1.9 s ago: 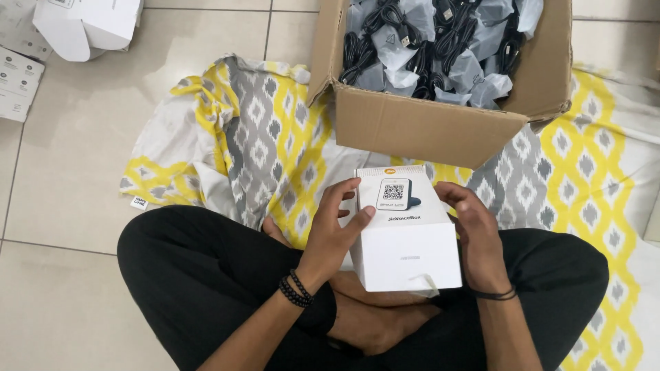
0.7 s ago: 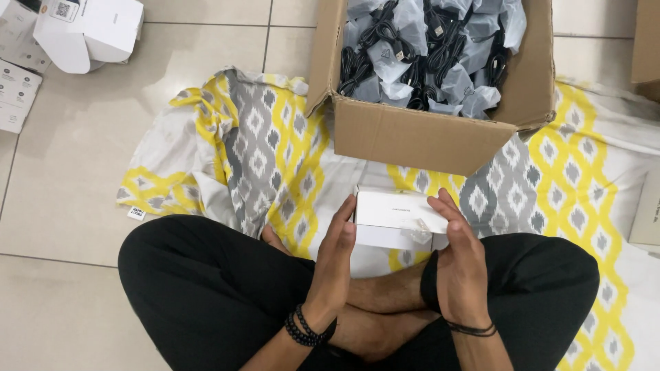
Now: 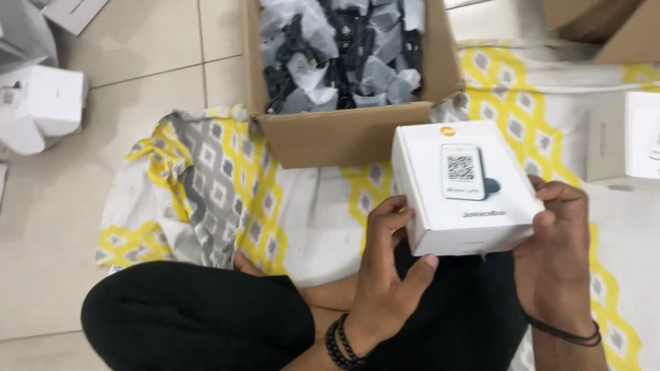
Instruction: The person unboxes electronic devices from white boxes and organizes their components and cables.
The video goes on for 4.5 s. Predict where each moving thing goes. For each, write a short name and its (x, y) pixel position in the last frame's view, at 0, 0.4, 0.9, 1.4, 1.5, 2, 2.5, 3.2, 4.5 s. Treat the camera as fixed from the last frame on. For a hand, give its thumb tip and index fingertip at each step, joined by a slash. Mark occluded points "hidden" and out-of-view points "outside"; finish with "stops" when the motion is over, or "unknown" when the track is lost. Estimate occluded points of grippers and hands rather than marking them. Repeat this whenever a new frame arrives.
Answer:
white Jio device box: (461, 185) outside outside hidden hidden hidden hidden hidden hidden
white Jio device box: hidden hidden hidden outside outside (116, 346) outside (349, 231) (325, 208)
left hand: (427, 256)/(405, 211) outside/(630, 137) (504, 183)/(503, 155) outside outside (200, 342)/(154, 328) (63, 288)/outside (323, 266)/(342, 204) (313, 209)/(317, 226)
right hand: (532, 210)/(541, 190) outside (634, 155)/(657, 133) outside outside outside (221, 274)/(209, 257) (387, 222)/(378, 205) (356, 242)/(360, 226)

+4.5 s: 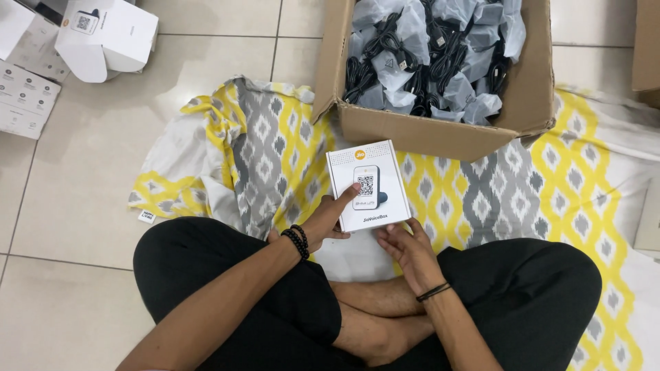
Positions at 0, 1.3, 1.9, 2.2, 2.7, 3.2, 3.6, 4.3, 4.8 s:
white Jio device box: (367, 188) (372, 198) (373, 202) stops
white cardboard insert: hidden hidden hidden (378, 208) (377, 221) (488, 215) (475, 199) (498, 195) (498, 195)
left hand: (357, 185)/(349, 205) (365, 284)/(364, 272) (367, 245)/(373, 223) (374, 262)/(378, 247) (373, 205)/(377, 184) (380, 216)/(382, 208) (377, 235)/(376, 227) (458, 29)/(455, 22) (394, 42)/(412, 40)
right hand: (390, 227)/(394, 214) (393, 240)/(382, 244) (404, 178)/(383, 172) (379, 203)/(377, 174) (382, 233)/(378, 200) (495, 252)/(495, 208) (479, 204)/(483, 182) (453, 75)/(441, 67) (524, 110)/(530, 105)

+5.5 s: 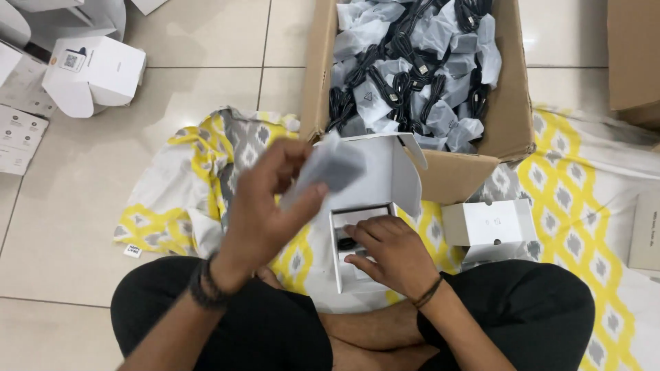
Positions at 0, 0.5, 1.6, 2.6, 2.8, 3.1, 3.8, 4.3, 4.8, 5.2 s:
white cardboard insert: (488, 227) (488, 227) (488, 227) (488, 227) (488, 227) (488, 227) (492, 225) (418, 270) (376, 249) (372, 248)
power adapter in plastic sleeve: (330, 172) (341, 281) (360, 287) (366, 233) (367, 231) (368, 230) (372, 231) (372, 231) hidden hidden
left hand: (327, 188)/(319, 160) (340, 271)/(345, 246) (352, 275)/(352, 266) (351, 267)/(346, 237) (352, 267)/(346, 239) (351, 269)/(346, 236) (483, 263)/(465, 223) (383, 324)/(372, 274) (351, 290)/(339, 250) (347, 274)/(338, 244)
right hand: (355, 254)/(353, 230) (357, 304)/(350, 275) (365, 298)/(364, 271) (375, 228)/(376, 233) (373, 231)/(379, 222) (373, 235)/(382, 219) (525, 223)/(534, 214) (461, 293)/(471, 271) (410, 267)/(415, 245) (403, 263)/(408, 242)

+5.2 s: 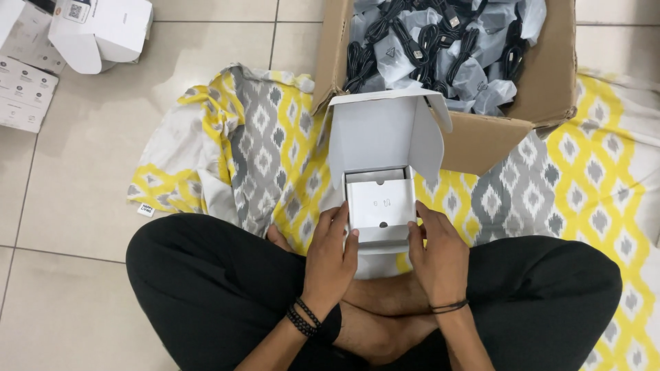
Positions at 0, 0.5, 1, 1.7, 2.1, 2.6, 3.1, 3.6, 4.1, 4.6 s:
white Jio device box: (378, 204) (377, 204) (377, 200) (388, 211) (383, 222) (385, 211) (397, 236) (425, 232) outside outside
left hand: (354, 234)/(346, 205) (351, 202)/(334, 187) (322, 186)/(328, 176) (319, 198)/(341, 187) (353, 215)/(336, 195) (346, 218)/(344, 201) (345, 231)/(355, 214) (421, 258)/(375, 202) outside outside
right hand: (412, 224)/(418, 204) (407, 234)/(420, 190) (413, 214)/(435, 175) (480, 204)/(435, 189) (424, 213)/(423, 205) (419, 218)/(421, 198) (465, 235)/(439, 216) (454, 240)/(468, 200) outside outside

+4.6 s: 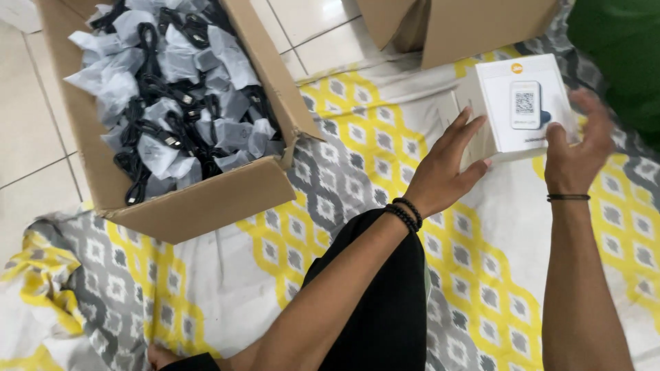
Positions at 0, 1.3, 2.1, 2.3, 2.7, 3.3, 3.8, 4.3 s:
white Jio device box: hidden outside (94, 294) (199, 260) (245, 260) (255, 270) (241, 272) (232, 277)
left hand: (484, 165)/(477, 117) outside outside/(19, 291) (134, 290)/(153, 270) (216, 270)/(203, 262) (209, 282)/(192, 261) (264, 340)/(252, 294) (238, 345)/(228, 303)
right hand: (556, 137)/(570, 104) outside (170, 336)/(160, 261) (226, 300)/(248, 234) (275, 265)/(279, 259) (287, 278)/(293, 260) (288, 304)/(290, 279) (273, 348)/(264, 309)

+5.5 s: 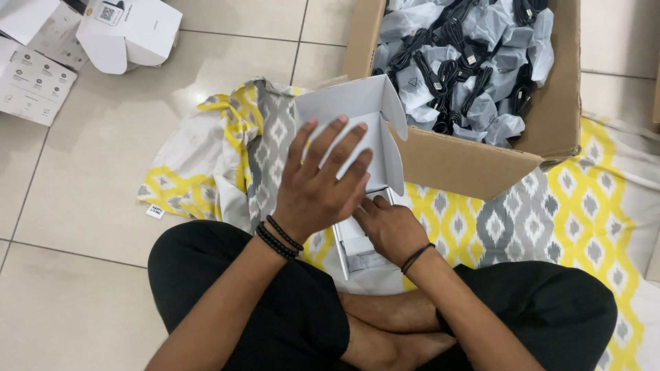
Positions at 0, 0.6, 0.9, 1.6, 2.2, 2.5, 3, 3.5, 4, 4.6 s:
white cardboard insert: (361, 229) (363, 224) (478, 212) stops
power adapter in plastic sleeve: hidden hidden hidden hidden (577, 151) (572, 155) (546, 169) (412, 208) (378, 244) (368, 224)
coiled black USB cable: hidden hidden hidden hidden hidden hidden (480, 160) (385, 206) (376, 215) hidden
left hand: (362, 173)/(363, 153) (355, 191)/(359, 174) (367, 192)/(372, 177) (485, 109)/(487, 93) (561, 122)/(542, 124) (489, 103)/(467, 91) (461, 170)/(456, 154) (384, 216)/(380, 201) (373, 223)/(373, 230) (346, 232)/(346, 204)
right hand: (371, 227)/(362, 215) (378, 232)/(365, 206) (495, 249)/(518, 220) (531, 155)/(538, 150) (568, 152)/(559, 143) (564, 152)/(548, 153) (522, 183)/(528, 164) (412, 239)/(416, 211) (379, 259)/(381, 226) (369, 214)/(376, 228)

